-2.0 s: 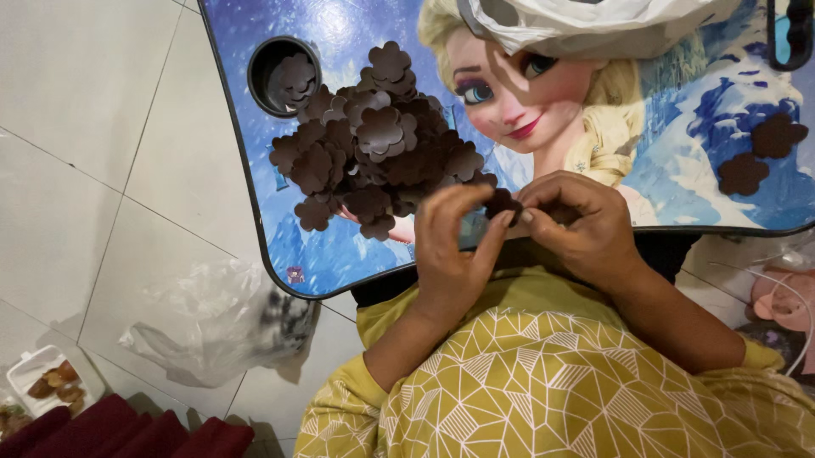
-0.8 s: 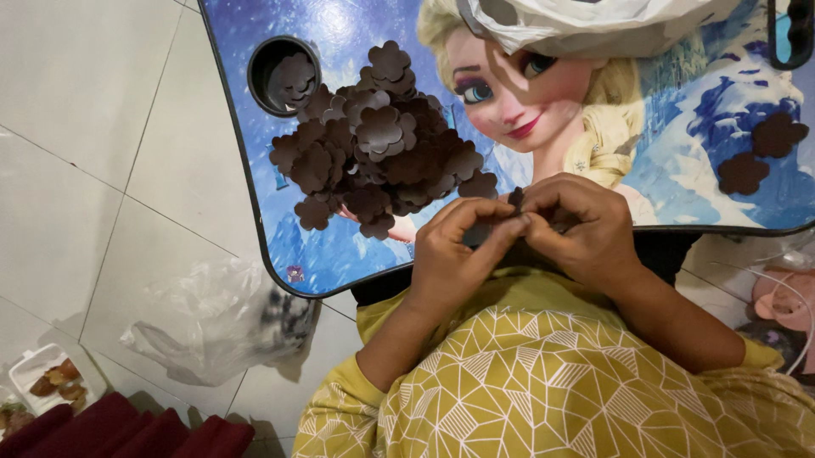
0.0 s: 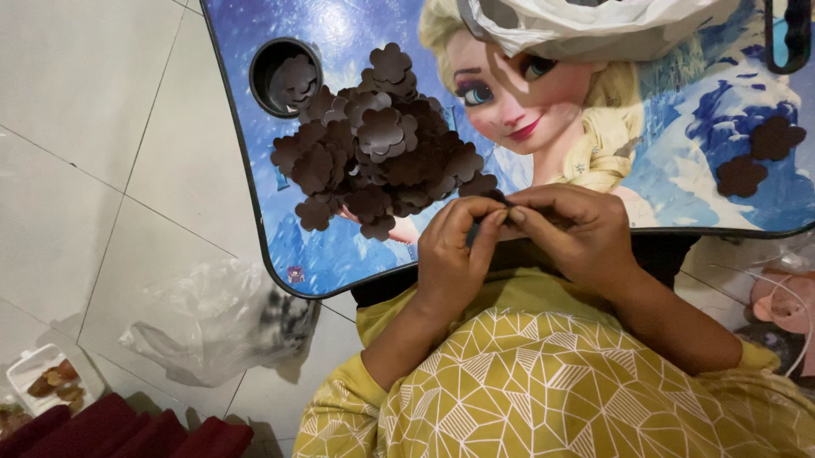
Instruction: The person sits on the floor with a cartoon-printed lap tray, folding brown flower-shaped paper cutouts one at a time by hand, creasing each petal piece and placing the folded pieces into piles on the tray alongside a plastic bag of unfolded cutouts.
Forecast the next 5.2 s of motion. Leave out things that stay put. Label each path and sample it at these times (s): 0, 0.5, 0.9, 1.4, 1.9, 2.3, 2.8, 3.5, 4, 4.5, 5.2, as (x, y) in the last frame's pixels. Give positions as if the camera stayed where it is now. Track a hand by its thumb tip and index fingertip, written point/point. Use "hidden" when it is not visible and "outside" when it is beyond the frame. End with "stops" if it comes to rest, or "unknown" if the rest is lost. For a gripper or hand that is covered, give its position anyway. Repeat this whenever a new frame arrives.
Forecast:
brown paper flower cutout: (502, 201) (502, 205) (503, 206) (488, 192) (387, 158) hidden hidden hidden hidden hidden hidden
brown paper flower cutout: hidden hidden (511, 212) (522, 221) (481, 185) (481, 185) (481, 185) hidden hidden hidden hidden
left hand: (499, 214)/(493, 209) (487, 203)/(486, 197) (493, 213)/(494, 202) (470, 201)/(482, 192) (374, 179)/(357, 158) (377, 166)/(364, 138) (432, 162)/(401, 122) (487, 205)/(478, 175) (475, 184)/(465, 158) (471, 176)/(459, 152) (463, 172)/(463, 150)
right hand: (520, 217)/(516, 203) (524, 201)/(516, 199) (528, 212)/(522, 206) (554, 216)/(547, 211) (540, 184)/(525, 174) (511, 203)/(502, 191) (507, 205)/(498, 196) outside outside outside outside

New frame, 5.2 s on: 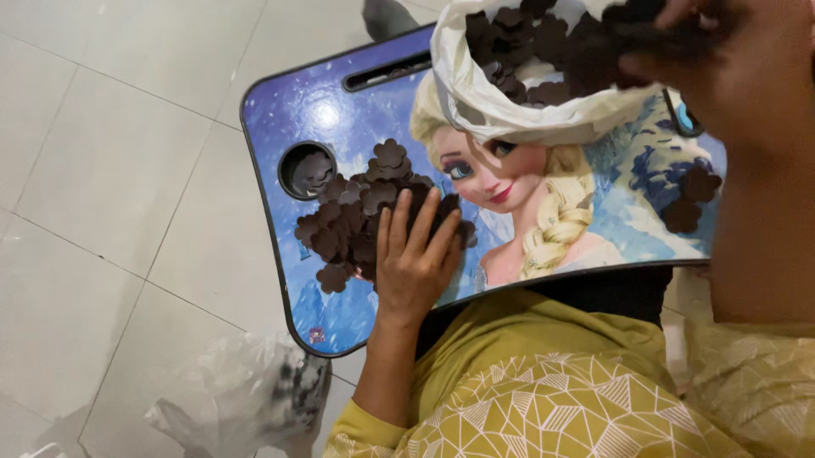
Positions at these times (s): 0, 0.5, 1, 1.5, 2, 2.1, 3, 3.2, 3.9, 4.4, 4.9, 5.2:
handful of brown paper flower cutouts: (630, 45) (557, 198) (564, 187) (557, 188) (566, 184) stops
brown paper flower cutout: hidden hidden hidden hidden (536, 248) (530, 259) (516, 247) (517, 248) (516, 252) (519, 256) (517, 262) (508, 251)
left hand: (457, 233)/(455, 215) (451, 237)/(446, 222) (458, 245)/(447, 226) (459, 246)/(451, 226) (517, 266)/(506, 232) (513, 264)/(509, 239) (510, 268)/(507, 257) (509, 269)/(507, 259) (511, 275)/(508, 263) stops
right hand: (628, 67)/(662, 42) (550, 214)/(559, 182) (590, 186)/(616, 149) (548, 223)/(568, 182) (531, 270)/(547, 228) (529, 285)/(539, 235) (532, 270)/(523, 261) (531, 271)/(526, 262) (525, 276)/(528, 265) (521, 279)/(526, 267) (523, 280)/(519, 279) (522, 280)/(522, 262)

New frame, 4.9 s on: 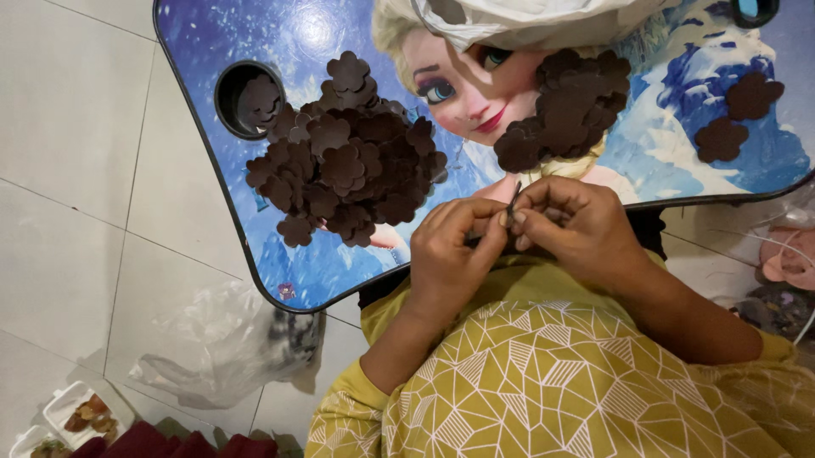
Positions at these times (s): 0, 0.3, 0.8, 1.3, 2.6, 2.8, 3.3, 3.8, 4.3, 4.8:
brown paper flower cutout: (513, 198) (502, 187) (504, 194) (506, 206) (337, 131) hidden hidden hidden hidden hidden
brown paper flower cutout: hidden hidden hidden hidden hidden (526, 142) (520, 160) (508, 180) (503, 181) (503, 186)
left hand: (503, 220)/(494, 213) (503, 218)/(497, 209) (506, 220)/(497, 213) (481, 202)/(477, 198) (342, 180)/(329, 161) (358, 161)/(341, 140) (496, 206)/(491, 187) (492, 207)/(496, 196) (494, 217)/(488, 205) (498, 220)/(495, 207)
right hand: (521, 217)/(517, 215) (518, 219)/(519, 198) (522, 215)/(518, 207) (537, 210)/(532, 205) (555, 160)/(566, 136) (524, 173)/(540, 128) (534, 181)/(538, 168) (520, 199)/(522, 193) (511, 211)/(516, 196) (515, 210)/(521, 201)

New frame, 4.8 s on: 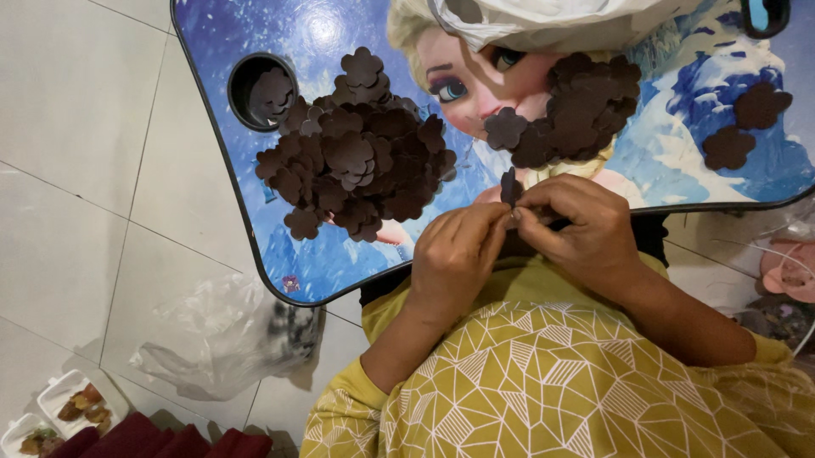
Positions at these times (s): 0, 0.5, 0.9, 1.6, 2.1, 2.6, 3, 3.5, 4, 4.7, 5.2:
brown paper flower cutout: (509, 188) (520, 211) (516, 218) (508, 203) (513, 200) (512, 206) (518, 205) (458, 189) (502, 204) hidden hidden
brown paper flower cutout: hidden hidden hidden hidden hidden hidden (528, 204) (613, 162) hidden hidden hidden
left hand: (503, 222)/(500, 209) (507, 229)/(505, 224) (497, 219)/(492, 211) (506, 224)/(491, 202) (514, 227)/(501, 199) (503, 214)/(497, 203) (490, 208)/(494, 199) (430, 194)/(435, 189) (487, 212)/(485, 192) (385, 174)/(374, 154) (500, 209)/(490, 179)
right hand: (520, 213)/(526, 203) (529, 228)/(533, 223) (539, 228)/(542, 222) (525, 208)/(524, 192) (532, 209)/(530, 195) (529, 207)/(529, 193) (550, 194)/(541, 185) (632, 153)/(622, 149) (521, 206)/(516, 184) (525, 149)/(522, 133) (526, 205)/(517, 204)

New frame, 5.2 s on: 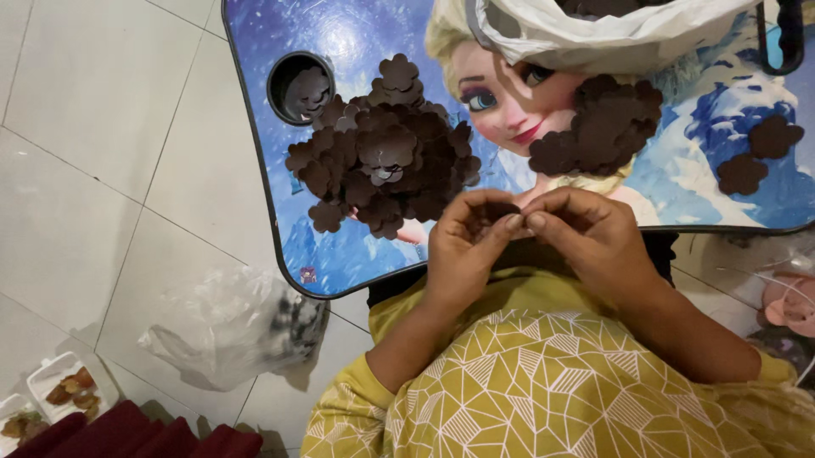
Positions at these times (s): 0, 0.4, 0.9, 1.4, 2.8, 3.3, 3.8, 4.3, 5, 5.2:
brown paper flower cutout: (504, 214) (503, 221) (505, 217) (527, 198) (520, 206) (518, 213) (496, 202) hidden hidden hidden
brown paper flower cutout: hidden hidden hidden hidden hidden (524, 217) (543, 226) hidden hidden hidden
left hand: (514, 219)/(506, 191) (505, 221)/(507, 192) (512, 221)/(499, 180) (516, 227)/(512, 215) (512, 224)/(509, 209) (504, 220)/(500, 214) (476, 209)/(480, 197) (440, 205)/(433, 186) (412, 189)/(387, 166) (495, 216)/(485, 196)
right hand: (539, 219)/(531, 217) (537, 236)/(529, 228) (532, 232)/(530, 227) (528, 222)/(539, 214) (521, 235)/(528, 212) (535, 211)/(536, 207) (574, 218)/(569, 215) (567, 187)/(567, 174) (591, 170)/(598, 159) (611, 160)/(619, 158)

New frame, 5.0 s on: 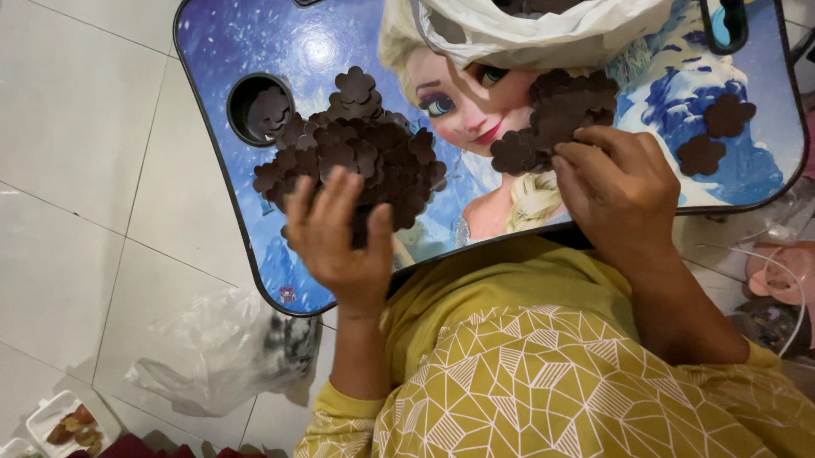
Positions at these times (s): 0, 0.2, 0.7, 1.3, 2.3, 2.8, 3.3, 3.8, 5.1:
brown paper flower cutout: hidden hidden (496, 220) (503, 220) (494, 196) (501, 195) (492, 191) (493, 191) (488, 206)
left hand: (385, 198)/(356, 178) (469, 217)/(456, 199) (487, 228)/(493, 211) (495, 230)/(500, 211) (497, 229)/(493, 215) (497, 225)/(488, 219) (493, 224)/(485, 219) (497, 220)/(488, 217) (483, 230)/(481, 221)
right hand: (561, 161)/(567, 151) (578, 150)/(585, 148) (516, 233)/(509, 225) (519, 234)/(515, 228) (516, 214)/(518, 205) (505, 218)/(513, 210) (509, 217)/(510, 212) (509, 212)/(514, 206) (510, 219)/(505, 217)

